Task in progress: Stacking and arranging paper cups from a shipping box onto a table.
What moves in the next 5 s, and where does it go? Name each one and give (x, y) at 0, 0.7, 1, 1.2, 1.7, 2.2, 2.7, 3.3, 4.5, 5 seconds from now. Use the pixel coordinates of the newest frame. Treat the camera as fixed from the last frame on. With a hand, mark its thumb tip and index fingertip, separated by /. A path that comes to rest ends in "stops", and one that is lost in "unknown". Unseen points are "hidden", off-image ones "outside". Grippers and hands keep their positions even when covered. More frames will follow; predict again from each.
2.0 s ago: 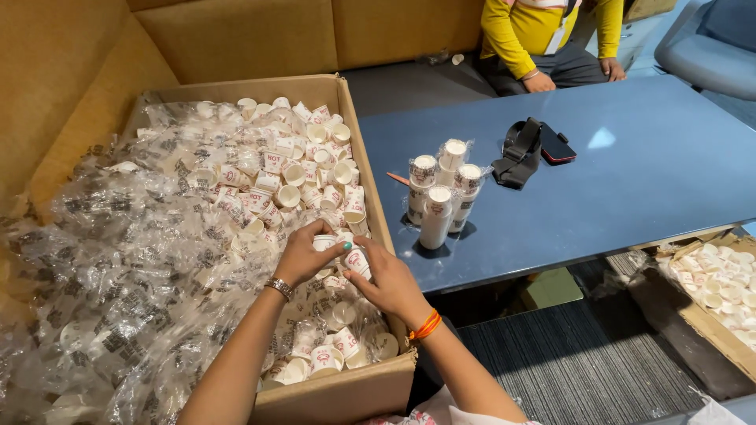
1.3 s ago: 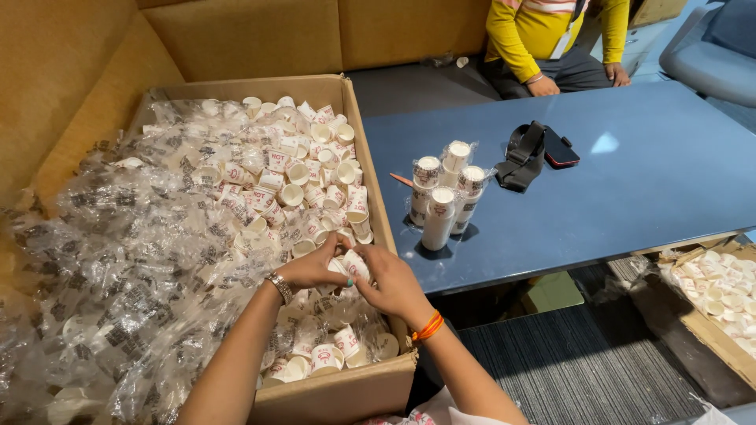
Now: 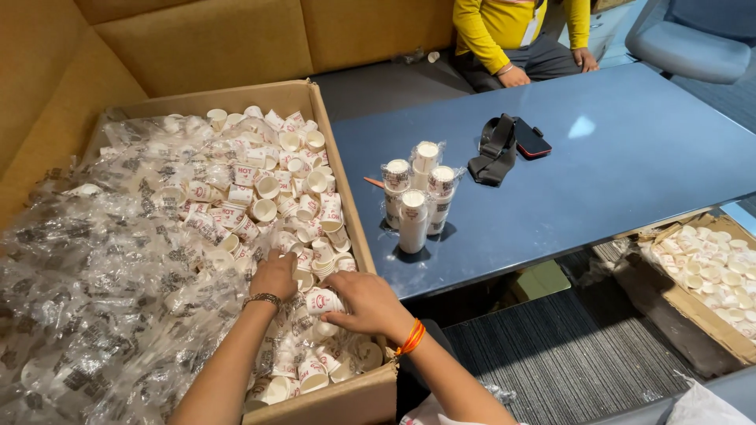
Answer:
tall stack of paper cups: (325, 302) (321, 303) (321, 302) (326, 290) (331, 292) (340, 288) (335, 280) (324, 285) (333, 276) (332, 281)
white paper cup: hidden (293, 259) (295, 262) (309, 261) (316, 286) hidden hidden hidden hidden hidden
left hand: (292, 281)/(295, 257) (283, 251)/(281, 248) (294, 252)/(290, 247) (310, 258)/(302, 246) (313, 268)/(308, 273) (333, 267)/(337, 271) (278, 215)/(271, 212) (255, 227)/(240, 201) (328, 270)/(331, 272) (331, 284)/(337, 290)
right hand: (324, 318)/(328, 285) (323, 319)/(327, 286) (316, 317)/(321, 284) (322, 305)/(329, 268) (326, 305)/(337, 275) (322, 307)/(337, 263) (322, 302)/(336, 259) (315, 306)/(323, 263) (320, 302)/(331, 235) (320, 302)/(330, 248)

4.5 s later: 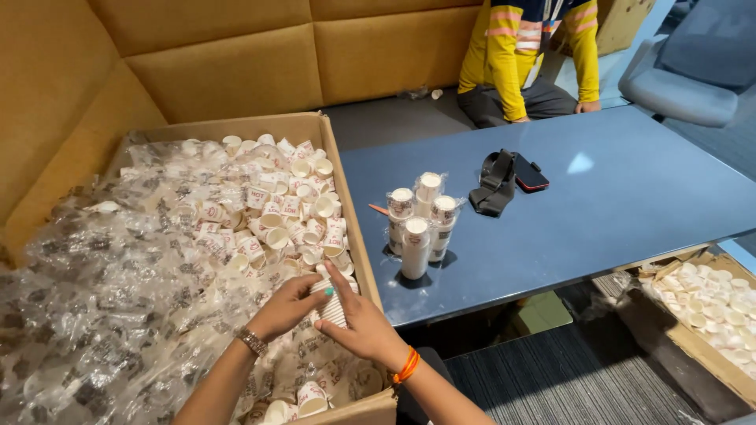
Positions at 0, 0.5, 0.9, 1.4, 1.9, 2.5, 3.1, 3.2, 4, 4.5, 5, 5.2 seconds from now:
tall stack of paper cups: (331, 301) (328, 305) (329, 306) (323, 307) (331, 305) (328, 310) (321, 314) (319, 314) (329, 305) (328, 301) (307, 316) (306, 322)
white paper cup: hidden hidden hidden hidden hidden (293, 274) (301, 289) (298, 289) (310, 253) (320, 277) hidden hidden
left hand: (327, 295)/(329, 297) (329, 310)/(335, 315) (332, 361)/(324, 358) (327, 361)/(320, 351) (334, 360)/(323, 346) (307, 276)/(286, 267) (307, 300)/(315, 289) (305, 299)/(314, 293) (300, 261)/(303, 268) (313, 284)/(323, 276) (251, 250)/(265, 254) (218, 252)/(229, 255)
right hand: (317, 326)/(330, 260) (316, 327)/(328, 273) (316, 329)/(326, 273) (313, 331)/(320, 275) (321, 329)/(329, 272) (318, 333)/(325, 276) (316, 342)/(322, 271) (315, 341)/(319, 272) (324, 324)/(331, 272) (319, 327)/(328, 268) (313, 343)/(307, 290) (311, 348)/(302, 296)

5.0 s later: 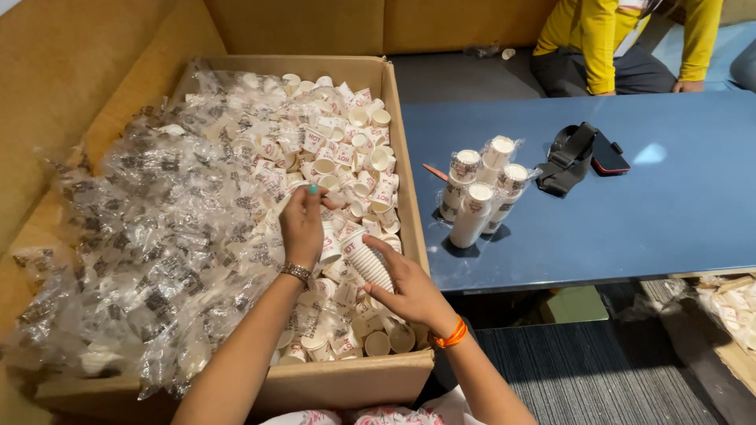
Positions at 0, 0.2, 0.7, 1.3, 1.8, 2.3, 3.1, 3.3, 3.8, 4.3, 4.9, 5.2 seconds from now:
tall stack of paper cups: (367, 261) (368, 266) (380, 256) (470, 251) (474, 240) stops
few nested paper cups: hidden hidden hidden hidden hidden (387, 245) (394, 254) (431, 257) (482, 227) hidden hidden hidden
short stack of paper cups: hidden hidden hidden hidden hidden hidden (367, 237) (369, 222) (382, 218) (419, 259) (411, 253) (399, 256)
left hand: (314, 187)/(325, 194) (283, 183)/(292, 189) (361, 221)/(359, 207) (390, 253)/(389, 257) (386, 297)/(393, 275) (380, 259)/(377, 247) (374, 244)/(374, 233) (363, 217)/(364, 208) (377, 237)/(375, 205) (404, 259)/(413, 249) (403, 252)/(403, 246) (401, 255)/(403, 250)
right hand: (365, 287)/(367, 236) (365, 292)/(362, 241) (403, 263)/(387, 243) (449, 258)/(469, 249) (478, 286)/(481, 284) (386, 276)/(379, 239) (388, 268)/(397, 233) (413, 269)/(432, 242) (467, 234)/(496, 210) (400, 274)/(433, 233) (461, 240)/(506, 203) (396, 271)/(412, 242)

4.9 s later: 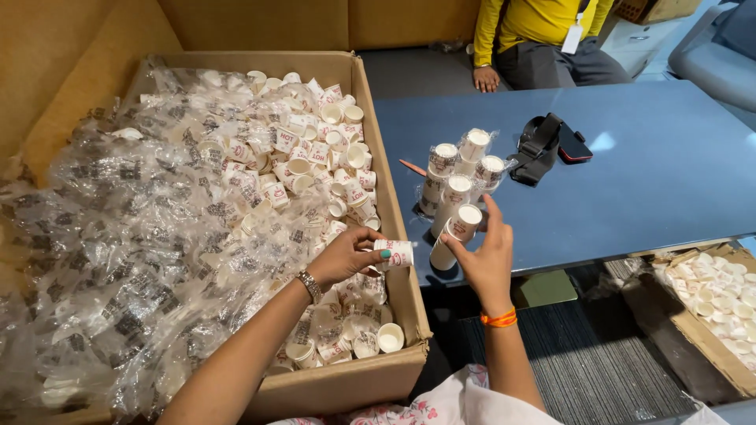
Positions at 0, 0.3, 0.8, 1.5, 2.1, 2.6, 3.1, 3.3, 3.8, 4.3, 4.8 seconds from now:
clear plastic sleeve: hidden hidden hidden (356, 212) (400, 236) (401, 263) (439, 267) (451, 269) (466, 287) (409, 316) (427, 293)
left hand: (386, 253)/(385, 246) (384, 256)/(385, 250) (340, 227)/(336, 218) (335, 210)/(334, 197) (380, 265)/(386, 205) (393, 291)/(411, 234) (387, 287)/(368, 281) (389, 282)/(384, 282) (367, 253)/(367, 247) (408, 292)/(413, 277) (400, 283)/(403, 279)
right hand: (443, 237)/(485, 198) (381, 274)/(396, 244) (372, 294)/(375, 280) (374, 293)/(374, 281) (430, 255)/(447, 226) (425, 272)/(430, 259) (496, 258)/(497, 262) (523, 257)/(525, 262) (541, 271)/(547, 283) (423, 295)/(426, 294) (456, 276)/(461, 281)

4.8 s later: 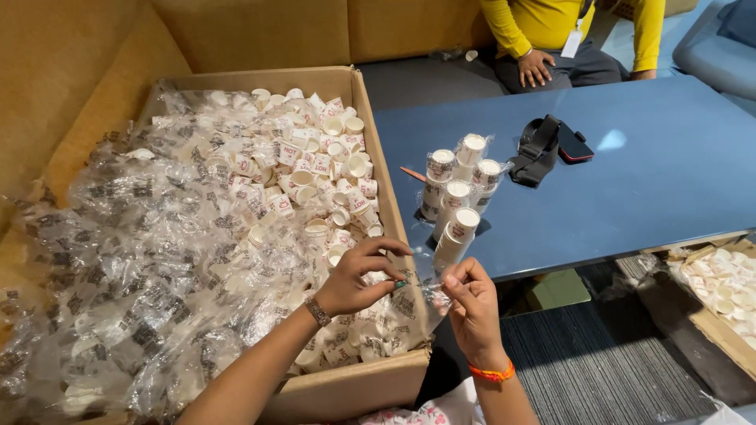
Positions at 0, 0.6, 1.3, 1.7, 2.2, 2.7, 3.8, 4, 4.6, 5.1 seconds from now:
tall stack of paper cups: (455, 241) (455, 241) (455, 241) (455, 241) (455, 241) (462, 250) (431, 314) (416, 341) (420, 330) (421, 328)
clear plastic sleeve: (423, 295) (437, 303) (486, 328) (479, 343) (519, 287) (486, 227) (435, 320) (417, 341) (422, 330) (422, 328)
left hand: (395, 287)/(398, 283) (443, 256)/(440, 255) (467, 276)/(457, 281) (455, 263)/(455, 266) (451, 239)/(453, 237) (443, 236)/(443, 240) (400, 232)/(404, 237) (418, 245)/(414, 252) (407, 237)/(400, 246) (427, 253)/(422, 263)
right hand: (451, 277)/(457, 281) (490, 277)/(479, 248) (488, 267)/(482, 277) (474, 284)/(468, 280) (498, 230)/(500, 225) (478, 249)/(474, 244) (423, 251)/(414, 245) (419, 252)/(415, 247) (407, 282)/(409, 273) (427, 273)/(432, 266)

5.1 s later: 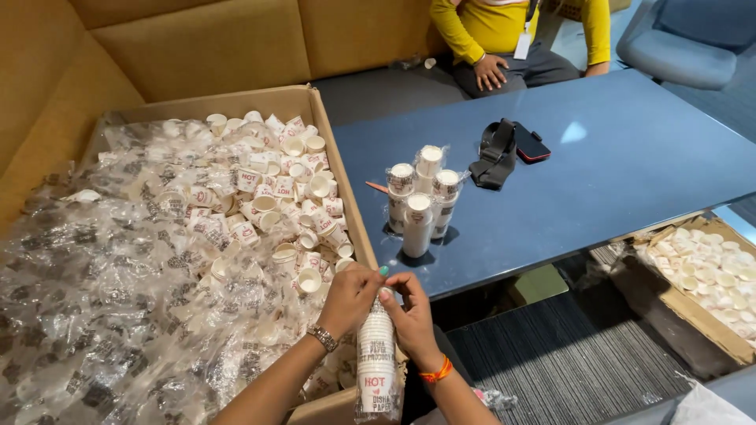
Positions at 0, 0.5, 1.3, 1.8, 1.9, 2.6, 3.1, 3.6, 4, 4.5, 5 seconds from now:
tall stack of paper cups: (377, 352) (361, 350) (445, 232) (437, 233) stops
clear plastic sleeve: (377, 352) (361, 353) (445, 232) (437, 233) stops
small stack of paper cups: hidden hidden hidden hidden hidden (316, 303) (312, 322) (322, 289) (319, 296) (318, 300) (314, 313)
left hand: (380, 273)/(377, 284) (371, 267)/(377, 268) (357, 302)/(362, 302) (370, 370)/(363, 355) (366, 358)/(360, 350) (306, 315)/(303, 299) (291, 356)/(294, 326) (310, 308)/(314, 318) (312, 303)/(331, 283) (308, 283)/(312, 282) (319, 342)/(321, 320)
right hand: (382, 294)/(387, 286) (388, 329)/(375, 302) (426, 254)/(452, 244) (337, 296)/(339, 284) (304, 323)/(300, 309) (310, 322)/(310, 278) (311, 349)/(305, 299) (310, 305)/(310, 269) (313, 309)/(307, 272) (307, 322)/(306, 272) (306, 338)/(307, 280)

